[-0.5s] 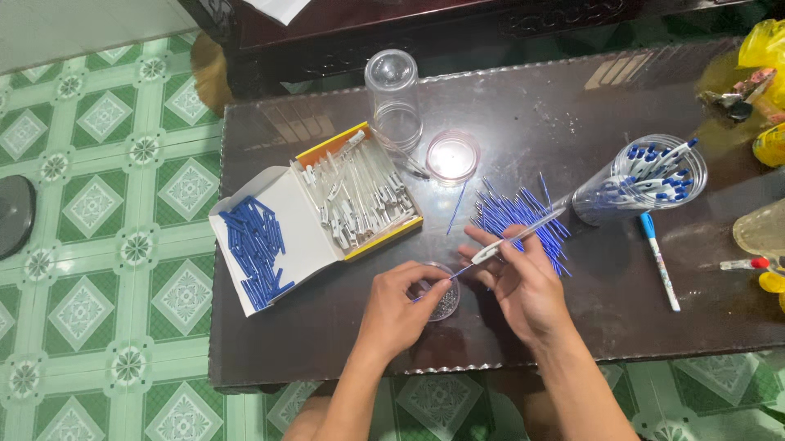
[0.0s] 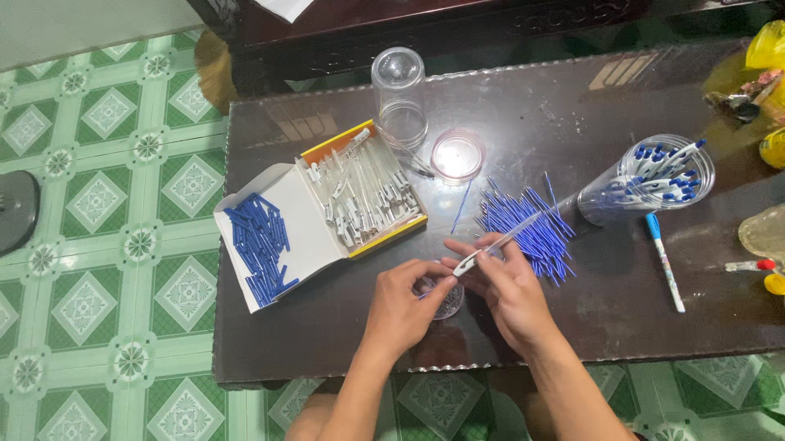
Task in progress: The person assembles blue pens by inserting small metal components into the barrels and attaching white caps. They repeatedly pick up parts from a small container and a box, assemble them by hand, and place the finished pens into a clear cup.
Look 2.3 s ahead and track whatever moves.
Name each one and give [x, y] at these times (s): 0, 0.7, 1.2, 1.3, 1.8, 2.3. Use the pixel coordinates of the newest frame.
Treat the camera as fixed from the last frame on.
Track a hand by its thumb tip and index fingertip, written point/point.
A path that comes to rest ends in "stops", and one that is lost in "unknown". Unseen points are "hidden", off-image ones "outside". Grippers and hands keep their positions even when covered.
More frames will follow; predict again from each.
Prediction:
clear pen barrel with white clip: [498, 243] [510, 239] [530, 234] [529, 234] [525, 235] [537, 233]
thin blue ink refill: [449, 277] [453, 265] [471, 262] [468, 264] [467, 260] [484, 250]
blue plastic pen plunger: hidden hidden [266, 278] [268, 275] [403, 267] [437, 257]
left hand: [451, 281]/[452, 275] [444, 277]/[443, 264] [282, 275]/[280, 276] [285, 273]/[284, 274] [394, 266]/[387, 256] [425, 258]/[416, 256]
right hand: [480, 253]/[481, 241] [490, 246]/[485, 237] [511, 241]/[507, 235] [510, 239]/[506, 236] [516, 241]/[506, 230] [532, 235]/[522, 226]

